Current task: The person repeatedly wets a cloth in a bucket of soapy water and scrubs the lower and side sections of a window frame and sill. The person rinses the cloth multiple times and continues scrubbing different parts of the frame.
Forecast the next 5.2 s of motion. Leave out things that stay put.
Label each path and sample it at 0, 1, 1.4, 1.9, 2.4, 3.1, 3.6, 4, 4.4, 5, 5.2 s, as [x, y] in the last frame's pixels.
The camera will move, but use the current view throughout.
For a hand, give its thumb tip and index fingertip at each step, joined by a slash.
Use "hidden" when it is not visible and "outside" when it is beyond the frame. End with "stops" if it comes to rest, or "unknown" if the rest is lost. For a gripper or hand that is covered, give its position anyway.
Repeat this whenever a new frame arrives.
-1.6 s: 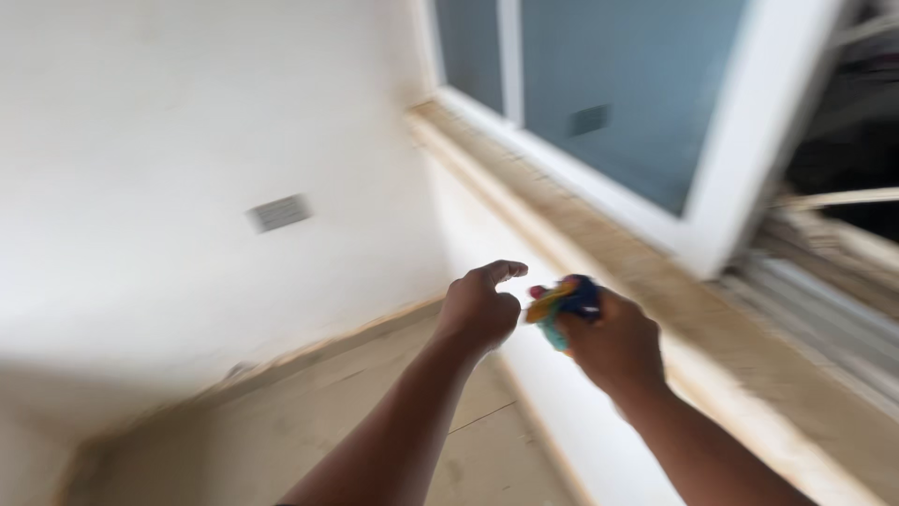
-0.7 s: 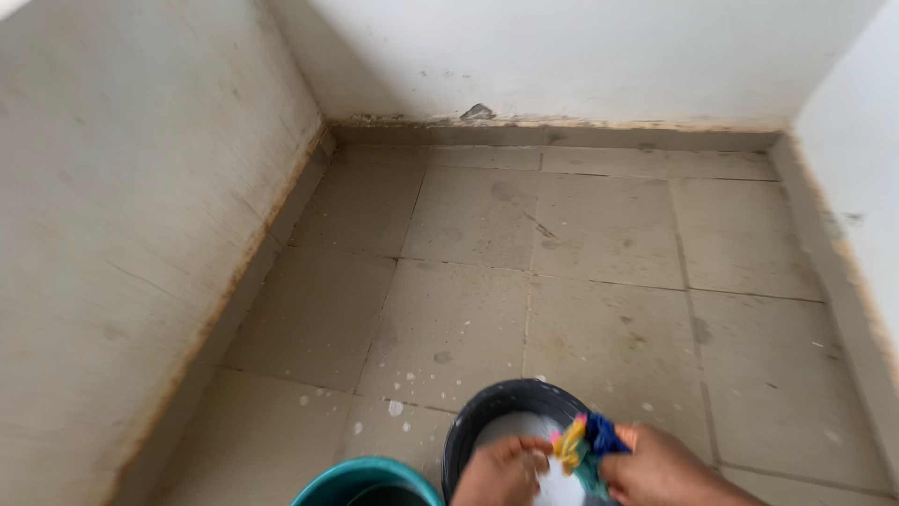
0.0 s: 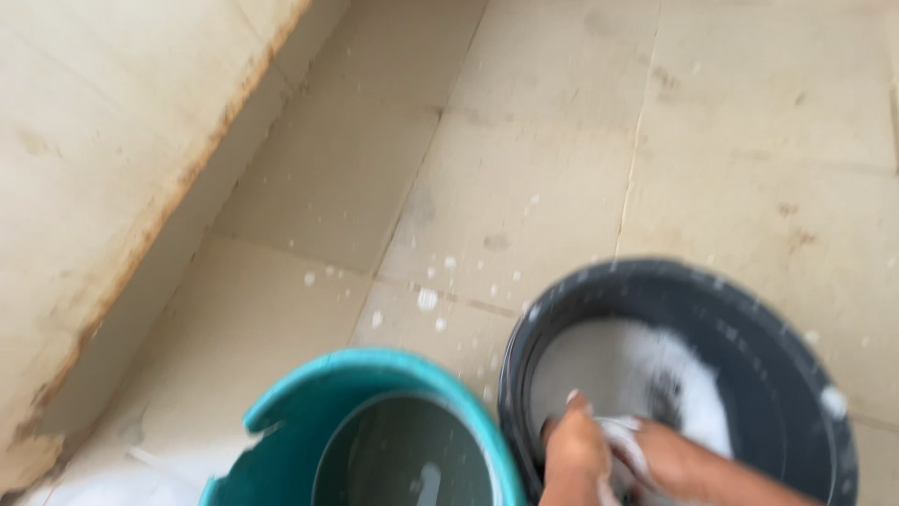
multicolored cloth: hidden [629, 382] [602, 304] [512, 383] [406, 476] [399, 501] outside [388, 410] [402, 439] [422, 478] [429, 490]
left hand: [586, 373]/[580, 376] [617, 380]/[584, 375] [507, 329]/[513, 323] [498, 354]/[507, 353] [350, 445]/[409, 440] [346, 479]/[373, 475] outside/[398, 480] [346, 419]/[410, 394] [310, 428]/[367, 403] [432, 482]/[406, 443] [399, 468]/[407, 467]
right hand: [621, 444]/[613, 442] [616, 350]/[629, 332] [582, 289]/[578, 271] [601, 294]/[612, 330] [361, 439]/[349, 440] outside [364, 475]/[381, 477] [367, 392]/[363, 371] [317, 464]/[332, 482] [461, 466]/[465, 440] [385, 473]/[397, 476]

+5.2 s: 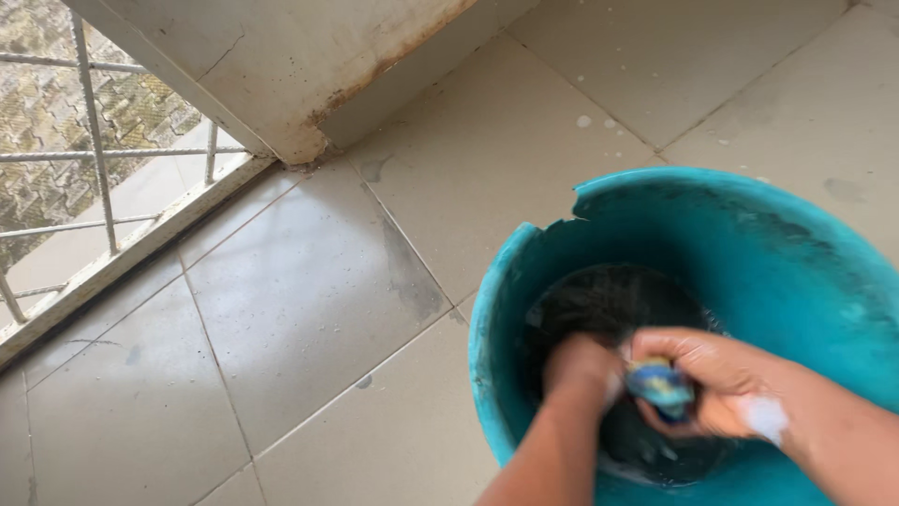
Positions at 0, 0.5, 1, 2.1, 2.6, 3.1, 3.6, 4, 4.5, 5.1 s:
multicolored cloth: [659, 387] [646, 360] hidden outside hidden hidden hidden hidden hidden hidden
left hand: [618, 354]/[609, 360] [647, 260]/[719, 281] [601, 291]/[792, 282] [730, 239]/[738, 299] unknown
right hand: [627, 347]/[629, 358] [640, 291]/[590, 306] [683, 282]/[670, 355] outside/[879, 275] unknown

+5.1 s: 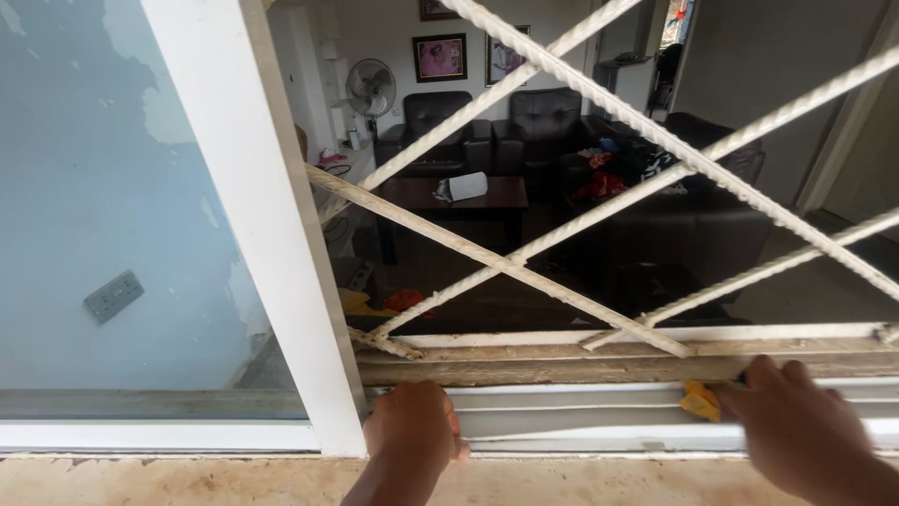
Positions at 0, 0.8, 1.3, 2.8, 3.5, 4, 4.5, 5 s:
multicolored cloth: [711, 399] [819, 361] outside outside [887, 353] outside outside outside
left hand: [462, 458]/[449, 442] [583, 394]/[601, 382] [573, 399]/[587, 403] [706, 377]/[724, 381] [705, 390]/[719, 379] [707, 386]/[715, 382] [710, 371]/[705, 365] [720, 373]/[728, 373]
right hand: [749, 426]/[711, 390] [819, 393]/[805, 355] outside outside [873, 337]/outside outside outside outside

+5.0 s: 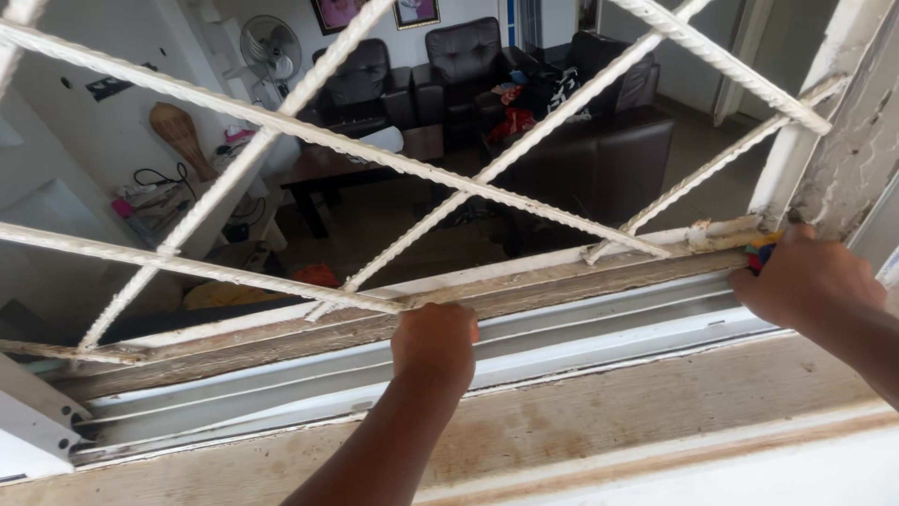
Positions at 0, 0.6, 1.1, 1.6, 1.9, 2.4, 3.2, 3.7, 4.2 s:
multicolored cloth: [764, 254] [586, 296] [426, 376] outside outside hidden outside outside outside
left hand: [458, 339]/[469, 337] [454, 353]/[468, 339] [355, 347]/[383, 351] outside unknown
right hand: [740, 277]/[800, 252] [570, 306]/[602, 298] [446, 351]/[448, 368] outside outside unknown

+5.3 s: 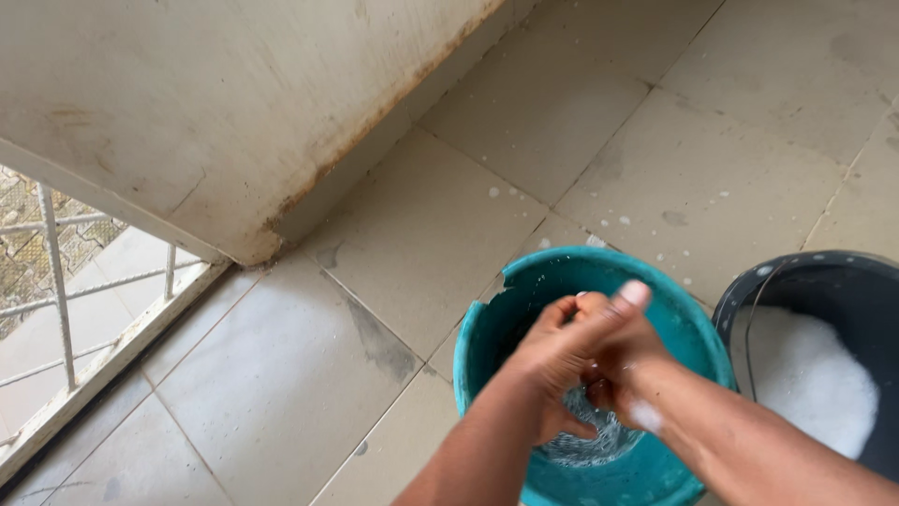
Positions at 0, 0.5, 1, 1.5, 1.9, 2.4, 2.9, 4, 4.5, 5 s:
left hand: [639, 290]/[569, 301] [652, 304]/[580, 305] [726, 215]/[651, 270] unknown
right hand: [581, 298]/[585, 330] [586, 284]/[561, 323] [721, 275]/[653, 285] unknown

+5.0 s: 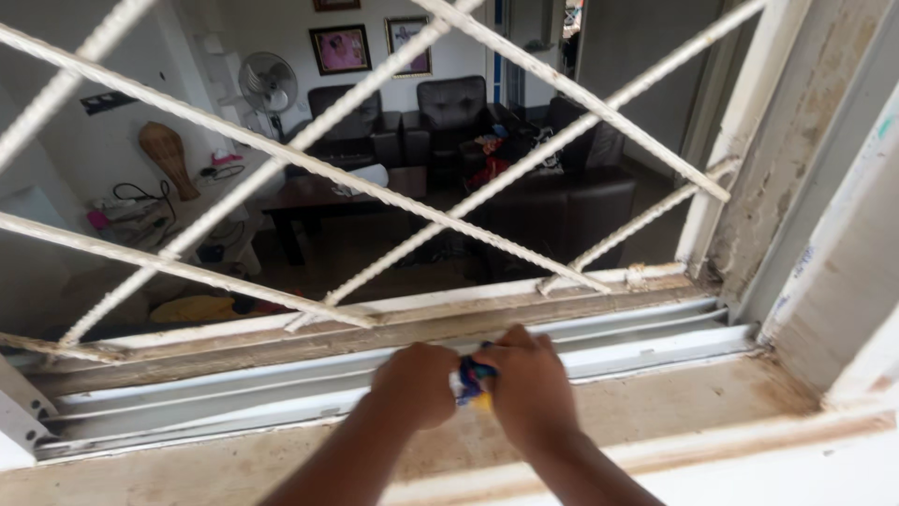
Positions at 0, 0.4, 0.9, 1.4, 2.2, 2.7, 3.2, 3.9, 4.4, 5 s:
multicolored cloth: [475, 379] [651, 370] [696, 370] [561, 390] [491, 397] [305, 439] [248, 451] [166, 461] [115, 495] [165, 467]
left hand: [436, 397]/[451, 383] [465, 406]/[450, 385] [452, 408]/[447, 407] [453, 399]/[449, 402] [438, 406]/[459, 393] outside/[25, 457] outside/[41, 505] outside/[26, 501] outside outside/[65, 501]
right hand: [491, 378]/[478, 358] [644, 372]/[647, 351] [708, 366]/[693, 350] [567, 392]/[560, 374] [498, 398]/[505, 383] [304, 441]/[307, 421] [242, 478]/[242, 466] [167, 484]/[153, 463] [127, 492]/[119, 482] [178, 468]/[185, 449]

